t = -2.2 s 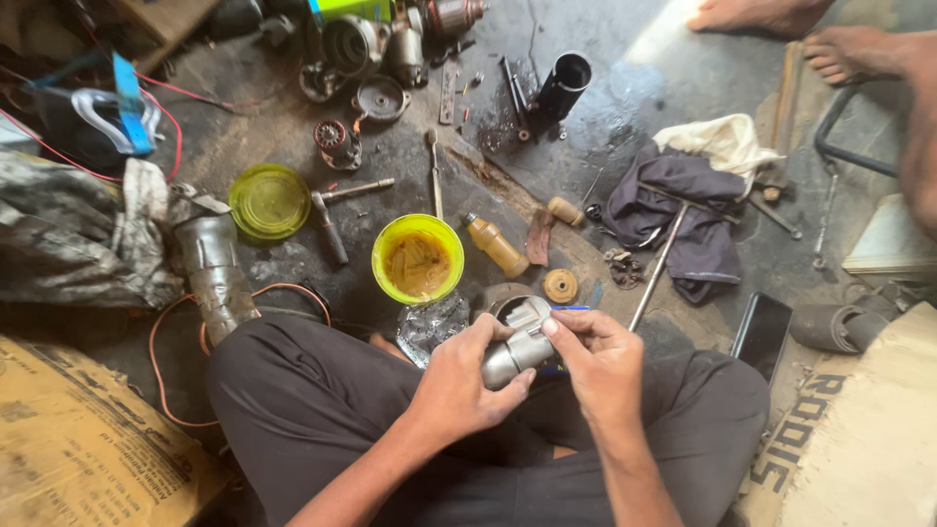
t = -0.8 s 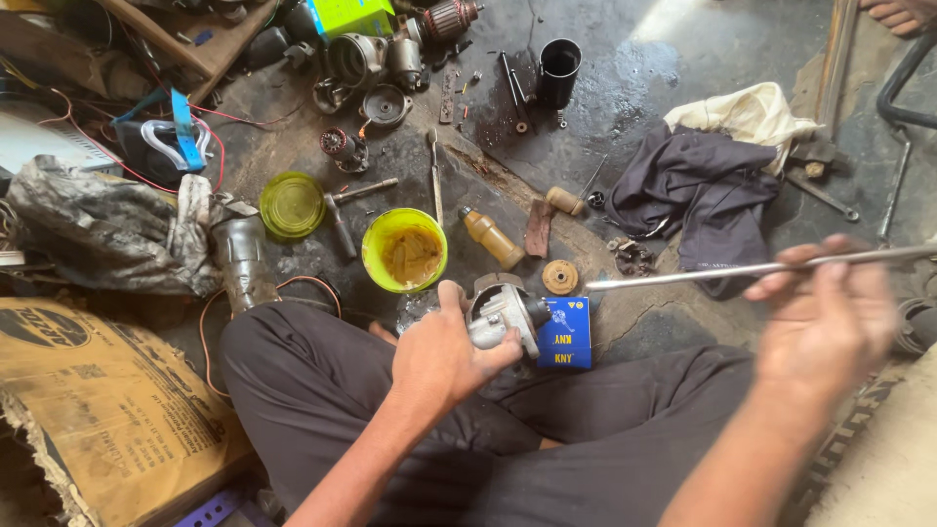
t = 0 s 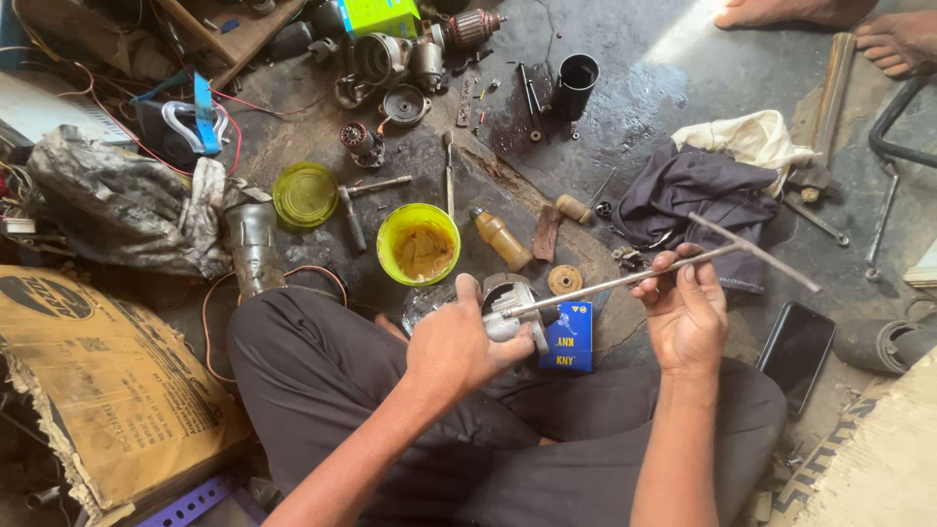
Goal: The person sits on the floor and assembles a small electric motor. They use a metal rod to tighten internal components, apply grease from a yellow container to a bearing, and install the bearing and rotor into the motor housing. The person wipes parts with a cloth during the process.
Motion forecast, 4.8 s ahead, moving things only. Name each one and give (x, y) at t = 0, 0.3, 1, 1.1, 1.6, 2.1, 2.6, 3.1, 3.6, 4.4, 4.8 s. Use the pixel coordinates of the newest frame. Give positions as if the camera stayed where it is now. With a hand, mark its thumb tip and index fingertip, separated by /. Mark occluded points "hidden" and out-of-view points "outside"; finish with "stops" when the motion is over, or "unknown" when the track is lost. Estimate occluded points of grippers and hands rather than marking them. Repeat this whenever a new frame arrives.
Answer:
silver motor housing with shaft: (509, 318) (508, 319) (510, 318) (510, 317) (510, 316) (511, 316) (510, 316) (518, 317) (526, 301) stops
long T-handle socket wrench: (630, 278) (629, 279) (623, 271) (623, 271) (625, 274) (625, 274) (623, 270) (636, 271) (649, 286) (644, 273) (642, 270)
left hand: (528, 331)/(466, 296) (530, 329)/(467, 296) (530, 328)/(467, 295) (531, 329)/(468, 295) (533, 329)/(469, 295) (533, 330)/(470, 296) (530, 328)/(471, 295) (535, 362)/(514, 290) (520, 340)/(522, 288) (522, 331)/(520, 284) (519, 320)/(522, 275)
right hand: (690, 268)/(683, 250) (688, 267)/(679, 252) (676, 258)/(667, 239) (681, 251)/(672, 239) (695, 243)/(685, 242) (697, 240)/(692, 246) (703, 246)/(697, 234) (809, 268)/(763, 254) (801, 280)/(768, 268) (735, 258)/(743, 257) (759, 220)/(757, 247)

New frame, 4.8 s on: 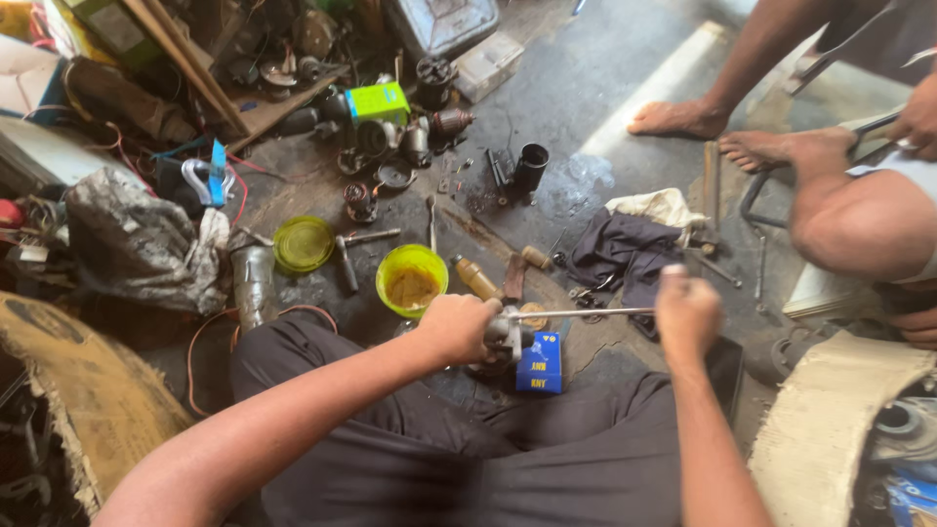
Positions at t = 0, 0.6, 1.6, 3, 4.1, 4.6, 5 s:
long T-handle socket wrench: (593, 313) (603, 356) (595, 346) (604, 327) (583, 334) (599, 354) (605, 358)
left hand: (493, 356)/(494, 316) (509, 375)/(496, 318) (497, 371)/(492, 315) (490, 368)/(490, 315) (476, 353)/(487, 301) (475, 349)/(501, 308) (471, 344)/(495, 311)
right hand: (676, 269)/(679, 292) (721, 330)/(691, 356) (663, 349)/(654, 334) (670, 319)/(731, 311) (652, 323)/(658, 325) (684, 344)/(680, 356) (672, 351)/(672, 368)

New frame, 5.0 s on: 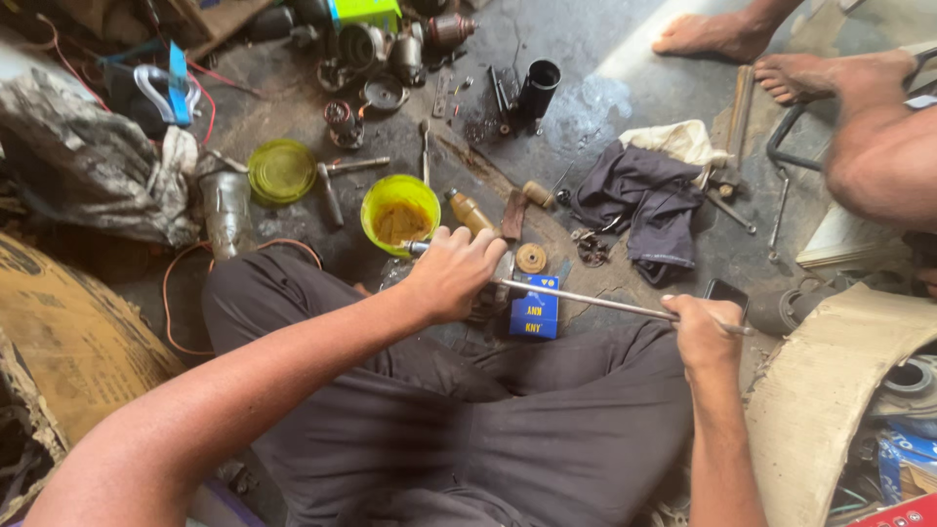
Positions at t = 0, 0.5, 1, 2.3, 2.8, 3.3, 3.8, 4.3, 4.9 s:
long T-handle socket wrench: (603, 303) (599, 300) (582, 313) (597, 309) (620, 295) (594, 284) (604, 279) (606, 276) (649, 196)
left hand: (464, 285)/(491, 251) (465, 298)/(489, 249) (466, 303)/(488, 249) (464, 289)/(493, 251) (477, 305)/(509, 224) (472, 309)/(507, 227) (465, 294)/(508, 252) (473, 286)/(513, 247) (485, 318)/(514, 264)
right hand: (675, 298)/(672, 315) (681, 305)/(683, 330) (667, 309)/(669, 336) (679, 309)/(681, 330) (716, 295)/(710, 322) (653, 266)/(664, 289) (684, 262)/(685, 284) (683, 256)/(681, 281) (683, 211)/(681, 224)

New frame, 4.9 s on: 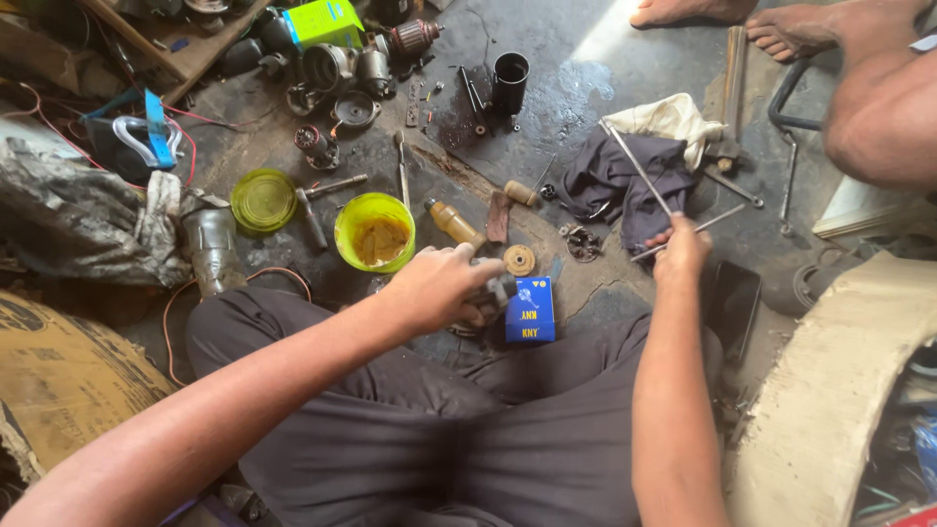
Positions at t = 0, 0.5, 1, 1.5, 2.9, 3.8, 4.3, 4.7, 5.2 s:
silver motor housing with shaft: (480, 293) (454, 288) (435, 280) (430, 280) (413, 257) (380, 255) (435, 278) (479, 290) (405, 279)
left hand: (477, 326)/(502, 268) (445, 262)/(442, 295) (414, 263)/(455, 259) (465, 311)/(455, 257) (433, 231)/(446, 237) (391, 230)/(407, 234) (511, 290)/(486, 271) (497, 315)/(486, 263) (355, 238)/(352, 236)
right hand: (683, 190)/(683, 204) (571, 269)/(587, 228) (493, 323)/(491, 275) (503, 320)/(521, 288) (494, 317)/(512, 295) (522, 323)/(526, 316) (570, 337)/(573, 329) (559, 330)/(558, 269) (462, 303)/(466, 277)

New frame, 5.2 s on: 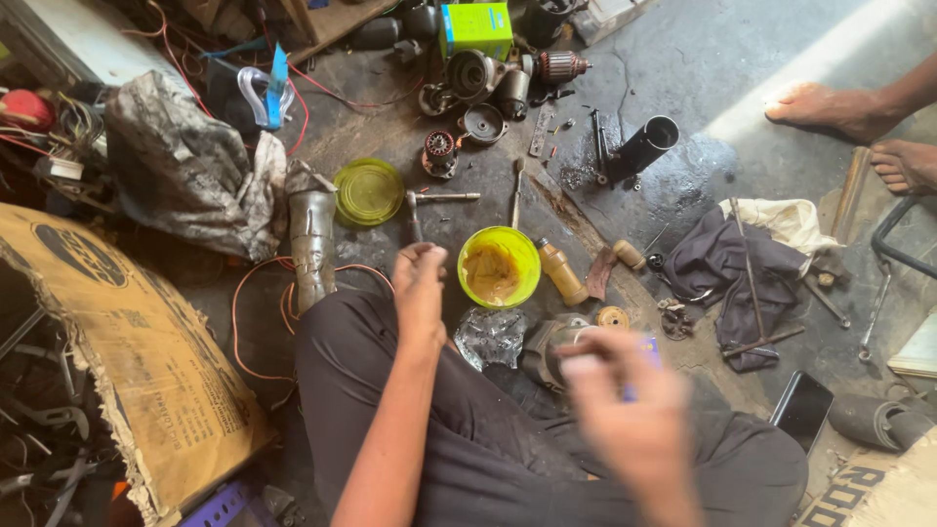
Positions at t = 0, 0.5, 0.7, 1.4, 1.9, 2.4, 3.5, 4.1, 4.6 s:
yellow grease tub: (498, 266) (504, 266) (501, 266) (497, 266) (497, 266) (514, 251) (543, 234) stops
left hand: (440, 250)/(435, 245) (474, 260)/(461, 256) (469, 256)/(458, 252) (453, 261)/(443, 252) (457, 261)/(450, 253) (471, 250)/(467, 231) (487, 209)/(520, 194) stops
right hand: (579, 367)/(588, 340) (499, 314)/(511, 265) (492, 329)/(511, 277) (580, 424)/(659, 375) (597, 432)/(637, 396) (704, 381)/(732, 349) (622, 273)/(607, 230) (551, 251)/(555, 244) (536, 258)/(537, 239)

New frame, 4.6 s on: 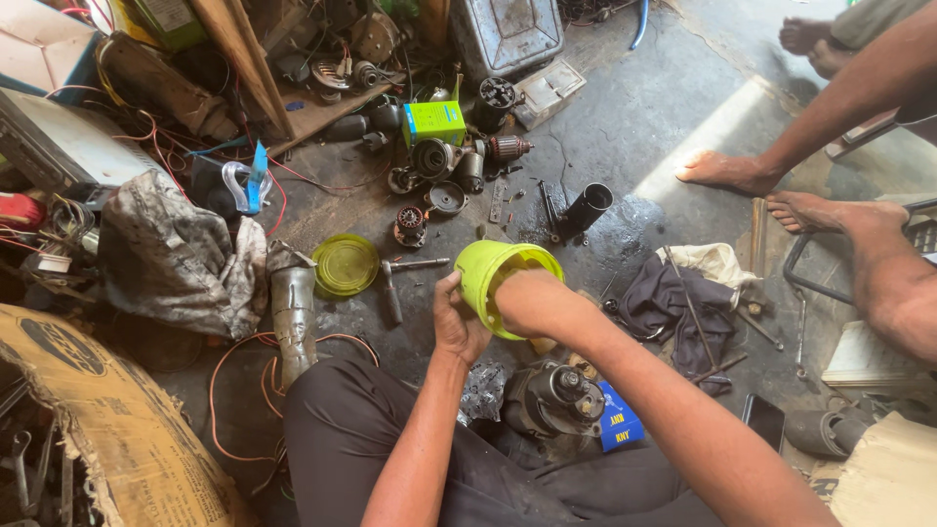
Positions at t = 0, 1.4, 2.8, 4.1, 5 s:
yellow grease tub: (505, 285) (443, 290) (447, 306) (431, 299) (431, 299)
left hand: (452, 273)/(485, 260) (388, 285)/(425, 279) (391, 281)/(394, 302) (312, 275)/(305, 269) (539, 253)/(537, 235)
right hand: (506, 313)/(504, 295) (611, 442)/(629, 390) (599, 423)/(622, 369) (640, 419)/(652, 374) (559, 252)/(575, 248)

